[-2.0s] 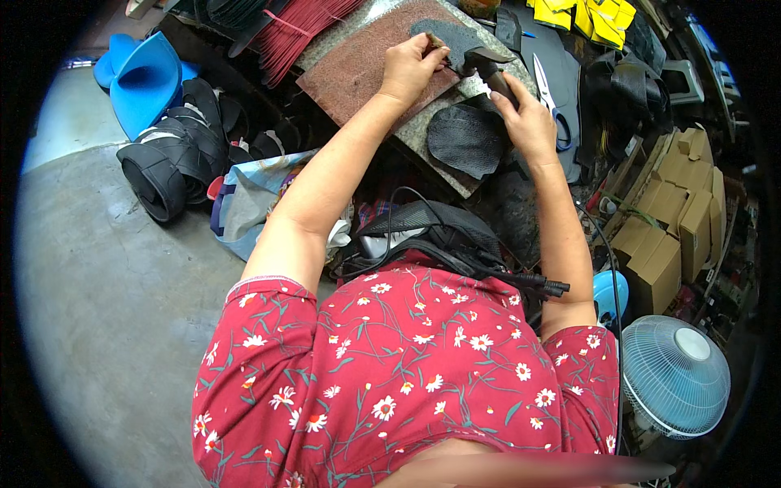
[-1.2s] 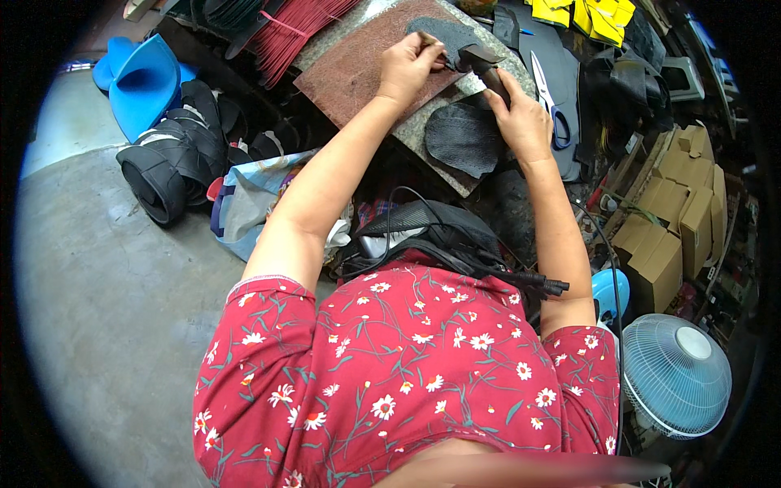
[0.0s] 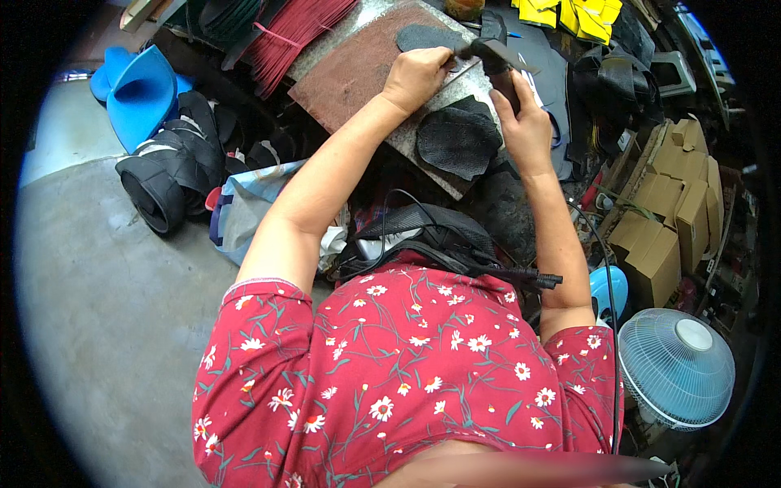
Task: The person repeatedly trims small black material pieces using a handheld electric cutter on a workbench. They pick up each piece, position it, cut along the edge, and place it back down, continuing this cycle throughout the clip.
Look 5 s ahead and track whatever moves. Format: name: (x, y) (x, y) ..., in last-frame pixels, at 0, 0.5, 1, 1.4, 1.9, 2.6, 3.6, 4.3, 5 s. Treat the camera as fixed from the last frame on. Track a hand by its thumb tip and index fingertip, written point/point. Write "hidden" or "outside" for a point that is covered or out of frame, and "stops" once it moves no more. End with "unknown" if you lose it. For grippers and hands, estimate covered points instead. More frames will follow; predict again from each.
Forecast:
claw hammer with wooden handle: (500, 73) (510, 88) (501, 96) stops
blue-handled scissors: (537, 98) (537, 98) (534, 93) (536, 100) (552, 99) (507, 118) (516, 120) (524, 47) (496, 120)
small metal hole punch: (456, 55) (420, 41) (423, 78) (415, 90) (415, 90) hidden hidden hidden hidden
black rounded leather piece: (430, 40) (440, 46) (440, 46) (437, 48) (434, 56) (441, 45) (448, 49) (458, 74) (434, 47)
left hand: (451, 65)/(447, 55) (434, 43)/(423, 46) (424, 72)/(406, 64) (424, 48)/(396, 31) (429, 47)/(404, 22) (446, 58)/(439, 39) (454, 59)/(448, 40) (462, 86)/(462, 68) (438, 55)/(431, 49)
right hand: (505, 88)/(522, 67) (513, 109)/(518, 84) (537, 135)/(550, 121) (545, 142)/(556, 128) (546, 135)/(542, 129) (513, 151)/(497, 165) (519, 147)/(506, 165) (491, 93)/(499, 79) (497, 163)/(493, 159)

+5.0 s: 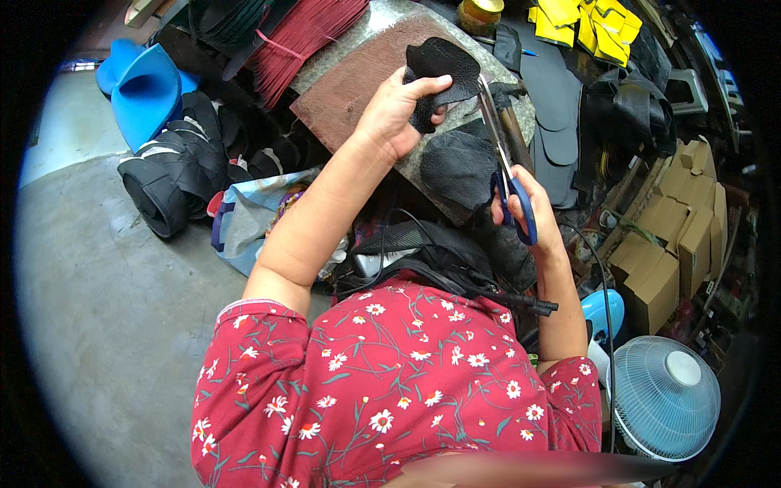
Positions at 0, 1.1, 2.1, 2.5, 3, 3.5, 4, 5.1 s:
claw hammer with wooden handle: (511, 124) (511, 124) (511, 124) (511, 124) (511, 124) (510, 108) (534, 91) (503, 100)
blue-handled scissors: (503, 161) (521, 167) (547, 127) stops
small metal hole punch: hidden hidden hidden (432, 102) (425, 38) (435, 67) (413, 40) (422, 42)
black rounded leather piece: (443, 71) (461, 90) (374, 37) stops
black rounded leather piece: (459, 167) (459, 167) (459, 167) (455, 162) (479, 155) (443, 85) (441, 77) (445, 78)
left hand: (447, 79)/(441, 70) (467, 97)/(458, 89) (451, 123)/(455, 96) (427, 109)/(422, 101) (417, 41)/(414, 37) (430, 69)/(422, 65) (418, 43)/(417, 46) (434, 45)/(430, 41)
right hand: (500, 196)/(497, 189) (491, 189)/(489, 197) (546, 146)/(562, 137) (464, 169)/(480, 141) (502, 145)/(500, 123) (499, 101)/(516, 79) (531, 114)/(540, 99) (507, 115)/(513, 95)

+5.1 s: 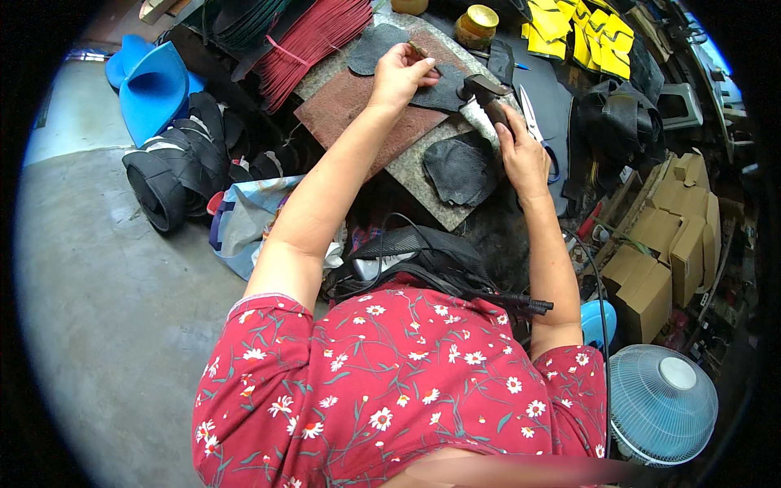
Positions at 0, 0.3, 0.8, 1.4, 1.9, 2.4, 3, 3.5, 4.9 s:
claw hammer with wooden handle: (494, 110) (493, 108) (493, 108) (493, 106) (515, 85) (490, 104) (491, 102) (499, 100) (513, 87)
small metal hole punch: (421, 55) (423, 49) (428, 51) (429, 48) (447, 56) (439, 54) (442, 51) (448, 52) (456, 59)
left hand: (431, 57)/(428, 54) (433, 48)/(432, 44) (438, 51)/(435, 49) (437, 48)/(433, 47) (454, 59)/(445, 52) (442, 51)/(437, 49) (450, 55)/(444, 52) (455, 56)/(446, 52) (462, 66)/(454, 60)
right hand: (498, 125)/(505, 106) (498, 127)/(505, 109) (497, 128)/(504, 110) (500, 124)/(506, 106) (517, 106)/(522, 87) (496, 121)/(503, 101) (499, 117)/(506, 100) (502, 116)/(509, 97) (519, 96)/(526, 82)

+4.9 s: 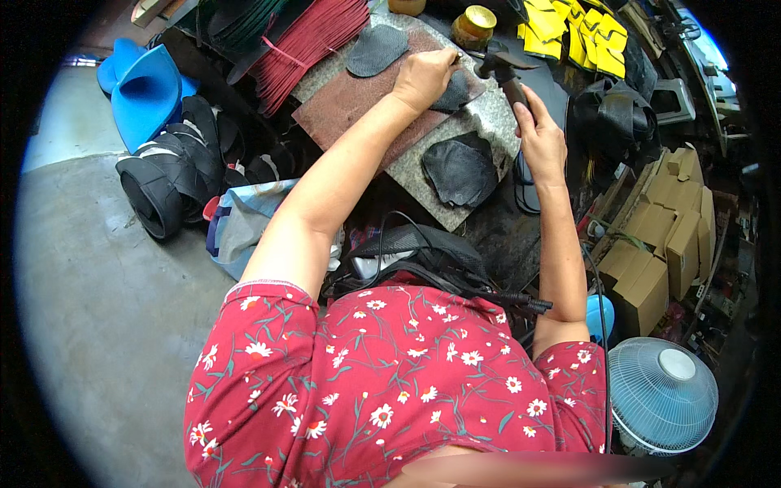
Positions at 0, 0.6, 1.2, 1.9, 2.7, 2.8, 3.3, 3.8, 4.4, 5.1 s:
claw hammer with wooden handle: (512, 89) (488, 102) (483, 97) (489, 100) (488, 106) (484, 106) (502, 116) (487, 105) stops
small metal hole punch: (454, 60) (429, 54) (431, 56) (434, 55) (443, 55) (419, 45) (440, 103) (423, 62) stops
black rounded leather piece: (450, 93) (443, 90) (441, 92) (442, 93) (444, 93) (437, 90) (433, 82) (442, 69) stops
left hand: (460, 67)/(452, 61) (441, 56)/(437, 55) (446, 56)/(438, 55) (445, 58)/(439, 58) (449, 59)/(440, 55) (434, 46)/(432, 46) (451, 110)/(449, 108) (437, 65)/(434, 65) stops
right hand: (518, 97)/(524, 82) (489, 119)/(498, 98) (484, 114)/(493, 97) (494, 119)/(499, 104) (493, 121)/(499, 103) (487, 124)/(494, 103) (506, 132)/(509, 118) (492, 121)/(499, 102) stops

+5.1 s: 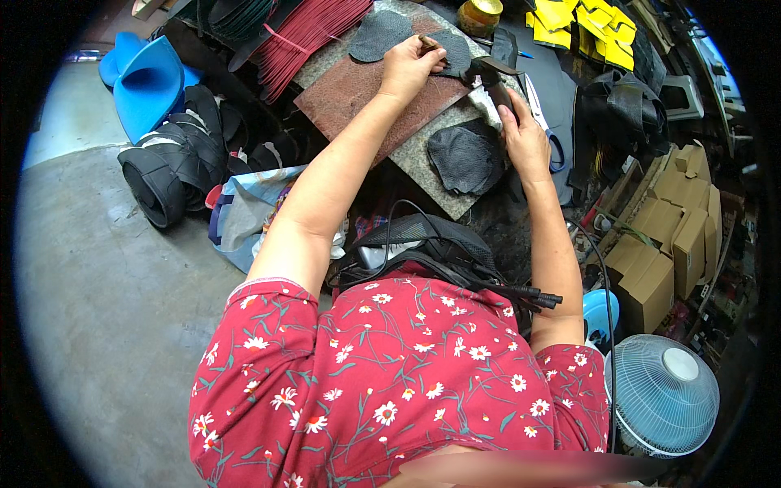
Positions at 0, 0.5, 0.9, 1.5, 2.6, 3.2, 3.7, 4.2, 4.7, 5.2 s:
claw hammer with wooden handle: (497, 90) (527, 76) (517, 79) (492, 84) (496, 90) (582, 69) (492, 89) (495, 91) (531, 76) (488, 90)
small metal hole punch: (433, 48) (454, 49) (455, 48) (434, 49) (436, 49) (466, 51) (425, 38) (429, 53) (464, 58) (430, 49)
black rounded leather piece: (449, 52) (444, 45) (443, 44) (447, 50) (449, 51) (431, 44) (446, 53) (445, 50) (432, 45) (445, 48)
left hand: (443, 50)/(440, 49) (462, 57)/(451, 51) (463, 59)/(452, 54) (443, 52)/(438, 52) (448, 52)/(446, 51) (469, 60)/(461, 53) (435, 35)/(437, 38) (439, 55)/(437, 56) (464, 68)/(456, 60) (439, 49)/(439, 52)
right hand: (501, 107)/(506, 91) (529, 91)/(534, 75) (518, 93)/(526, 77) (495, 102)/(504, 84) (499, 109)/(502, 97) (555, 87)/(568, 61) (497, 108)/(506, 91) (500, 109)/(507, 92) (528, 101)/(540, 74) (493, 108)/(500, 90)

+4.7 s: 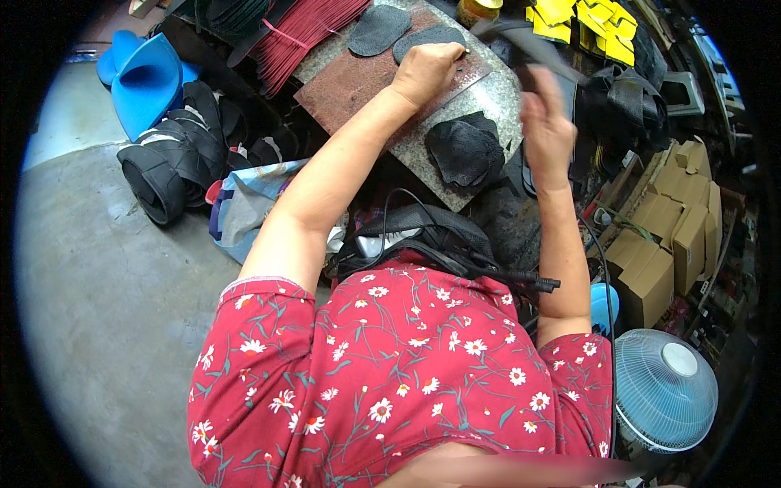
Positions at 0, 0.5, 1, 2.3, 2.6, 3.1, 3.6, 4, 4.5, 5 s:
claw hammer with wooden handle: (531, 71) (488, 84) (509, 86) (505, 87) (598, 77) (520, 73) (506, 78) (493, 79) (495, 85) (506, 97)
small metal hole punch: (464, 52) (430, 43) (436, 45) (438, 46) (465, 51) (471, 55) (442, 43) (446, 48) (448, 52) hidden
black rounded leather piece: (432, 39) (445, 42) (445, 42) (443, 41) (427, 40) (424, 42) (435, 45) (433, 43) (432, 43) (450, 52)
left hand: (464, 62)/(456, 54) (439, 43)/(439, 46) (446, 51)/(444, 50) (452, 49)/(448, 49) (467, 58)/(459, 54) (468, 63)/(467, 55) (450, 42)/(441, 46) (456, 52)/(446, 50) (456, 52)/(448, 53) (450, 58)/(435, 41)
right hand: (529, 95)/(540, 68) (493, 102)/(500, 84) (511, 102)/(518, 90) (509, 103)/(515, 91) (582, 101)/(594, 74) (521, 91)/(527, 76) (509, 97)/(517, 81) (497, 97)/(504, 78) (498, 102)/(506, 82) (508, 114)/(514, 102)

